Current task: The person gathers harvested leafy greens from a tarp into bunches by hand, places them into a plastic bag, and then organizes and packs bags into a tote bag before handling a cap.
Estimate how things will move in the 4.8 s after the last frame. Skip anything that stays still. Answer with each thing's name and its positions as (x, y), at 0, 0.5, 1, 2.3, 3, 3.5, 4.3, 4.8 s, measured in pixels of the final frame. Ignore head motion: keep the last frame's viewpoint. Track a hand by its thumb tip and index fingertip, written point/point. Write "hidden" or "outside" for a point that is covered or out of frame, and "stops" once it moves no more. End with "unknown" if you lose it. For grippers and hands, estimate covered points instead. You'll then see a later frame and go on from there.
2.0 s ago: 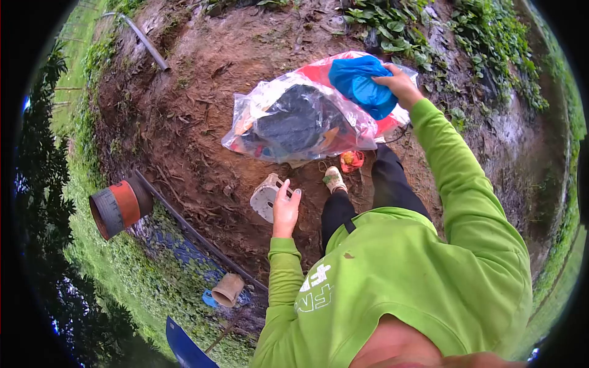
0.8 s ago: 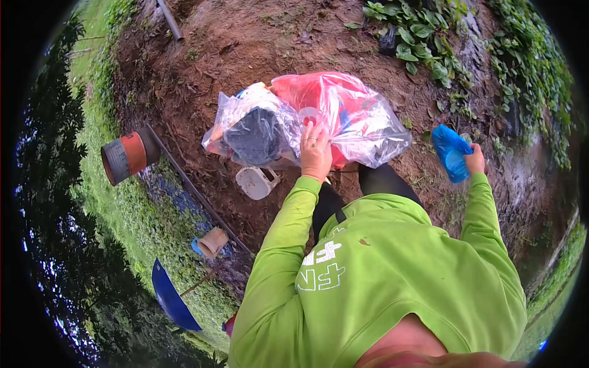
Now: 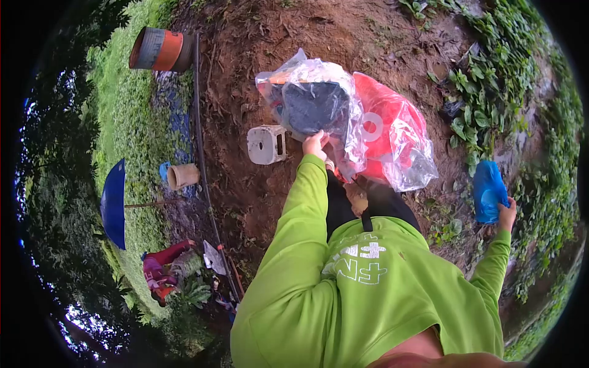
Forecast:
blue plastic bag: (489, 191) (485, 161) (488, 128) (278, 107) (288, 117) stops
loose clear plastic bag: (311, 99) (306, 103) (394, 117) (365, 107) (365, 107) (365, 107) (431, 139) (208, 146)
left hand: (319, 130)/(316, 133) (304, 107)/(303, 108) (407, 181)/(409, 175) (279, 135)/(274, 133) (277, 124)/(280, 132) (304, 235)/(299, 229) (426, 177)/(421, 129) (203, 181)/(190, 182)
right hand: (500, 204)/(505, 197) (501, 173)/(506, 162) (512, 154)/(523, 136) (288, 97)/(280, 89) (292, 123)/(290, 115) (405, 243)/(407, 233) (457, 163)/(449, 149) (331, 193)/(325, 171)

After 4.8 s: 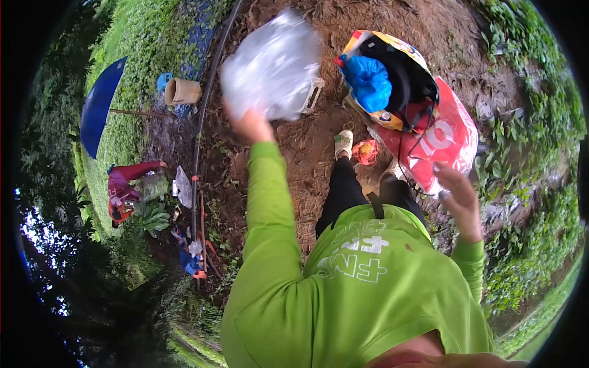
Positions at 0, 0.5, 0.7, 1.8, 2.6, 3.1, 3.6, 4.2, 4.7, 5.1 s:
loose clear plastic bag: (271, 66) (271, 130) (278, 103) (323, 115) stops
red tote bag in clear plastic wrap: (437, 140) (437, 140) (437, 140) (437, 140) (437, 140) (460, 165) (449, 168) (445, 158) (435, 147) (434, 149)
left hand: (249, 106)/(229, 101) (263, 132)/(251, 124) (283, 106)/(269, 97) (447, 189)/(458, 159) (431, 201)/(421, 183) (419, 176)/(425, 174) (412, 192)/(416, 184) (400, 191)/(396, 174) (406, 191)/(407, 177) (405, 176)/(392, 165)
right hand: (439, 196)/(439, 171) (379, 184)/(379, 173) (397, 201)/(400, 195) (462, 190)/(464, 189) (459, 173)/(455, 174) (522, 189)/(512, 185) (518, 175)/(522, 165) (516, 166)/(501, 156) (493, 134)/(488, 131) (498, 130)/(497, 126)

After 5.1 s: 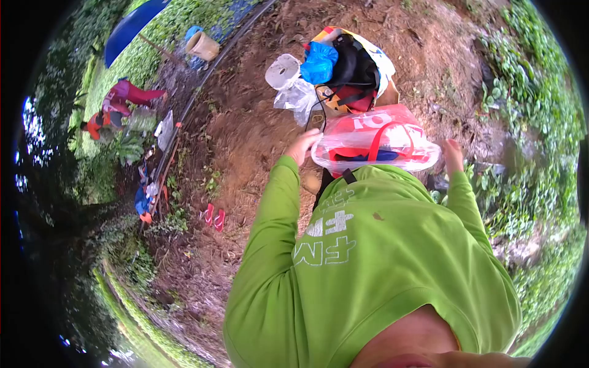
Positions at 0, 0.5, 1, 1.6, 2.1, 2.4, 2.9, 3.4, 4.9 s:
loose clear plastic bag: (297, 99) (297, 99) (297, 99) (294, 102) (276, 132) (295, 146) (514, 192) (470, 88) (392, 103)
red tote bag in clear plastic wrap: (373, 142) (370, 145) (370, 145) (370, 145) (370, 145) (370, 145) (370, 145) (384, 142) (374, 100)
left hand: (319, 134)/(316, 129) (243, 132)/(242, 129) (332, 169)/(322, 170) (321, 165)/(317, 166) (278, 140)/(265, 148) (280, 144)/(280, 142) (286, 137)/(284, 129) (352, 117)/(355, 112) (357, 97)/(354, 92)
right hand: (445, 137)/(446, 137) (370, 97)/(366, 90) (287, 106)/(291, 107) (299, 92)/(304, 90) (278, 139)/(270, 133) (292, 129)/(276, 119) (521, 157)/(517, 159) (493, 101)/(491, 91) (387, 125)/(386, 119)

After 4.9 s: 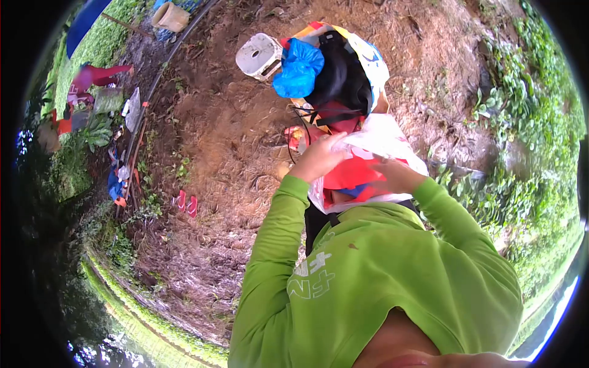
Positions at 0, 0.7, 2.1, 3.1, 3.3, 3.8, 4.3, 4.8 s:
red tote bag in clear plastic wrap: (364, 167) (376, 225) stops
black mesh cap with camera and cable: (337, 72) (334, 61) (513, 186) (480, 204) (442, 217) (498, 237) (498, 238) (471, 262)
left hand: (343, 144)/(339, 132) (297, 81)/(285, 70) (352, 199)/(359, 200) (455, 231)/(464, 226) (494, 271)/(499, 263) (413, 217)/(418, 166) (407, 127)/(400, 98) (499, 223)/(529, 210)
right hand: (372, 174)/(371, 164) (336, 70)/(356, 59) (552, 196)/(555, 143) (512, 190)/(509, 167) (492, 266)/(454, 223) (554, 259)/(534, 256) (547, 248)/(528, 248) (525, 225)/(491, 217)

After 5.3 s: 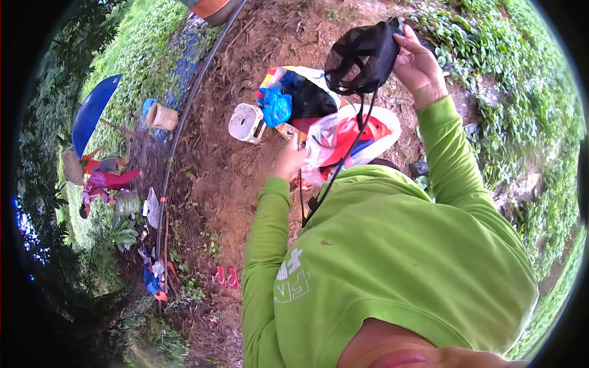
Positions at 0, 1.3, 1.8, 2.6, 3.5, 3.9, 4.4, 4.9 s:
black mesh cap with camera and cable: (362, 59) outside (269, 39) (271, 23) (261, 33) (296, 53) (267, 62) (253, 63)
left hand: (305, 144)/(293, 130) outside (267, 15)/(256, 3) outside (250, 15)/outside (298, 37)/(279, 9) (257, 40)/(242, 14) (239, 46)/(237, 14)
right hand: (398, 37)/(399, 23) (310, 119)/(303, 111) (345, 28)/(331, 23) (312, 136)/(293, 119) (326, 60)/(327, 67) (299, 26)/(286, 30) (322, 107)/(303, 99) (374, 177)/(352, 171)

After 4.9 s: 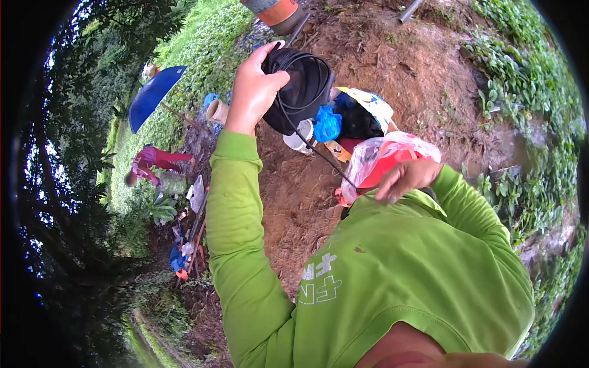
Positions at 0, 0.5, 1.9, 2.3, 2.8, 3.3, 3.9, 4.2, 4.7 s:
red tote bag in clear plastic wrap: (387, 161) (387, 161) (387, 161) (387, 161) (387, 161) (362, 137) (371, 147) stops
black mesh cap with camera and cable: (296, 89) (361, 115) (377, 149) (395, 159) (417, 157) (427, 141) (434, 148) (432, 133) (424, 142)
black fabric cap: (359, 121) (359, 121) (359, 121) (359, 121) (359, 121) (359, 121) (352, 118) (355, 114) (351, 107)
left hand: (285, 74)/(285, 46) (357, 100)/(365, 78) (349, 127)/(343, 116) (363, 152)/(359, 139) (380, 154)/(373, 146) (354, 135)/(353, 135) (371, 126)/(361, 124) (359, 114)/(357, 110) (356, 131)/(360, 126)
right hand: (393, 202)/(375, 193) (365, 87)/(353, 83) (424, 154)/(412, 141) (427, 146)/(427, 155) (439, 150)/(431, 141) (449, 137)/(444, 129) (457, 152)/(452, 142) (458, 141)/(453, 131) (449, 145)/(443, 135)

